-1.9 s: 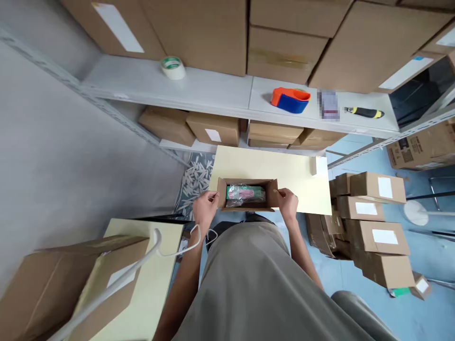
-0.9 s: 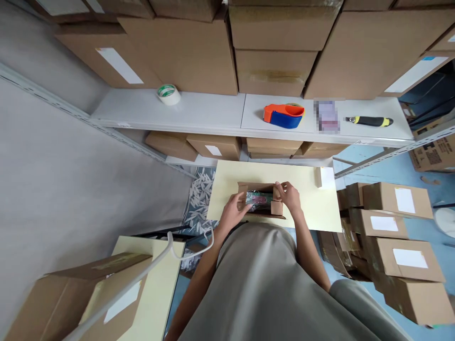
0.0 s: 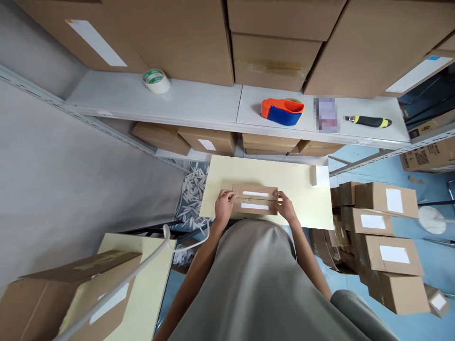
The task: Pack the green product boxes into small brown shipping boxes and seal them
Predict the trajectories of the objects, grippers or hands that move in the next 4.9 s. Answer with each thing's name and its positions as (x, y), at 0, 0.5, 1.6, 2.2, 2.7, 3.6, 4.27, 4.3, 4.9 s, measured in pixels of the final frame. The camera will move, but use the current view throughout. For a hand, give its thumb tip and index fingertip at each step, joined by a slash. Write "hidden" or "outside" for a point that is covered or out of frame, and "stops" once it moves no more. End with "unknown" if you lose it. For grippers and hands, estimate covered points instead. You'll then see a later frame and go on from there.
orange and blue tape dispenser: (282, 112) (282, 112) (260, 193) (259, 194) (258, 210) (264, 202) (258, 201) stops
left hand: (234, 195)/(236, 195) (242, 181)/(245, 180) (252, 204)/(252, 202) (257, 207)/(254, 206) (247, 197)/(247, 200) (225, 191)/(224, 195) (231, 191)/(231, 196) (232, 191)/(232, 196) (241, 188)/(242, 182)
right hand: (274, 202)/(274, 197) (276, 184)/(274, 178) (256, 202)/(257, 196) (256, 203)/(254, 198) (259, 222)/(259, 214) (263, 206)/(280, 205) (254, 202)/(268, 202) (254, 202)/(268, 202) (253, 206)/(264, 204)

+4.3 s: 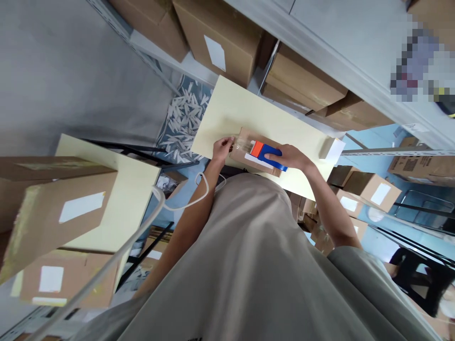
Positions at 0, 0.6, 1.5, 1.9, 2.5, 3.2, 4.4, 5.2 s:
small brown shipping box: (259, 152) (261, 155) (260, 155) (260, 155) (258, 153) (260, 142) (257, 142) (257, 142)
orange and blue tape dispenser: (268, 155) (268, 158) (311, 177) (307, 172) (301, 164) (301, 164) (296, 182) (306, 212)
left hand: (236, 135)/(234, 141) (251, 134)/(252, 128) (250, 133)/(249, 130) (248, 132)/(248, 130) (254, 148)/(235, 134) (233, 148)/(232, 146) (282, 193)/(280, 189) (293, 199)/(291, 199)
right hand: (263, 156)/(275, 161) (260, 159)/(270, 161) (296, 177)/(306, 181) unknown

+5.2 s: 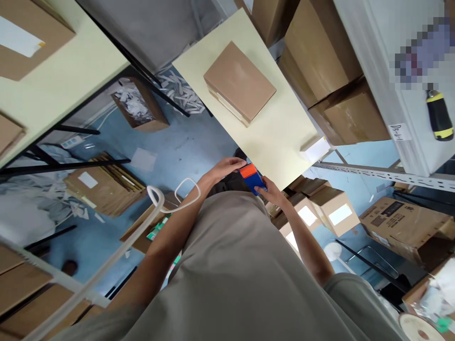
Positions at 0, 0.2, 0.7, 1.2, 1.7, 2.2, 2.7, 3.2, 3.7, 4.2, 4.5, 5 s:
small brown shipping box: (240, 83) (240, 83) (240, 83) (240, 83) (240, 83) (238, 72) (235, 71) (237, 71) (243, 77) (249, 85) (250, 89) (252, 96)
orange and blue tape dispenser: (253, 179) (252, 180) (257, 178) (276, 152) (273, 140) (269, 143) (250, 142) (286, 134) (264, 121) (262, 135) (261, 144) (277, 140)
left hand: (247, 162)/(247, 166) (246, 166)/(246, 168) (242, 163)/(241, 165) (228, 124)/(222, 126) (229, 106)/(225, 109) (243, 97)/(228, 92) (232, 89)/(225, 88) (234, 87)/(229, 84) (234, 86)/(229, 74) (278, 97)/(269, 99) (279, 100)/(269, 95) (278, 115)/(281, 99)
right hand: (254, 186)/(256, 184) (256, 188)/(258, 185) (260, 186)/(263, 185) (273, 161)/(281, 154) (270, 148)/(278, 143) (265, 151)/(271, 149) (246, 152)/(249, 148) (280, 140)/(285, 138) (262, 128)/(266, 124) unknown

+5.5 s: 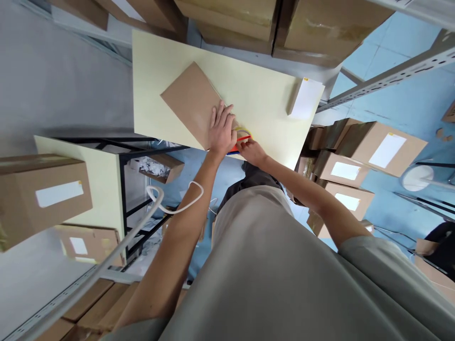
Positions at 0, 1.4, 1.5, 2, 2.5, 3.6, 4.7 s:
small brown shipping box: (197, 105) (184, 107) (184, 107) (184, 107) (184, 107) (203, 112) (242, 134)
orange and blue tape dispenser: (240, 141) (255, 93) (252, 80) hidden outside stops
left hand: (236, 129)/(239, 118) (232, 101)/(234, 102) (232, 87)/(233, 90) unknown
right hand: (243, 148)/(239, 144) (250, 105)/(260, 98) (247, 97)/(258, 88) outside outside (247, 124)/(241, 131) (255, 132)/(259, 128)

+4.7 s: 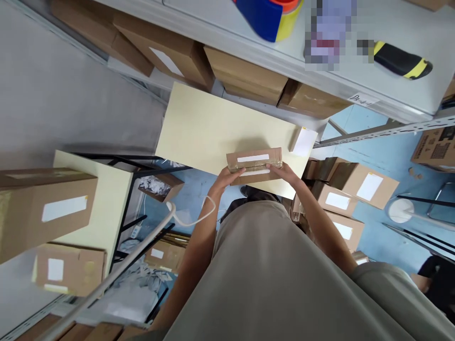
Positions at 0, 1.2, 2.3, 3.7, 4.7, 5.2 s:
small brown shipping box: (255, 165) (242, 152) stops
white shipping label: hidden (307, 139) (307, 140) (302, 150) (284, 195) (246, 195)
left hand: (247, 169)/(244, 164) (239, 170)/(221, 142) (282, 176)/(283, 145) (284, 166)/(294, 151) (285, 175)/(294, 188) (244, 214)/(246, 207)
right hand: (266, 165)/(268, 160) (285, 156)/(291, 137) (285, 155)/(300, 138) (288, 173)/(286, 175) (284, 183)/(286, 179) (242, 178)/(240, 166)

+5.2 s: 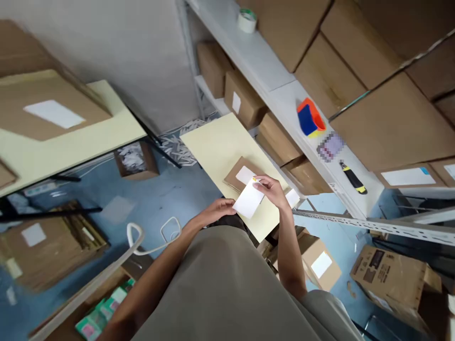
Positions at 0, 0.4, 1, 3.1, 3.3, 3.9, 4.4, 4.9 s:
white shipping label: (249, 198) (223, 204) (206, 208) (271, 174) (276, 174) (251, 179) (254, 191) (250, 190)
left hand: (237, 212)/(238, 211) (211, 221)/(213, 220) (197, 217)/(199, 218) unknown
right hand: (253, 185)/(252, 180) (226, 188)/(226, 182) (208, 194)/(211, 186) (278, 183)/(275, 189) (274, 183)/(271, 185) (244, 198)/(241, 201) (267, 195)/(262, 196) (256, 200)/(252, 201)

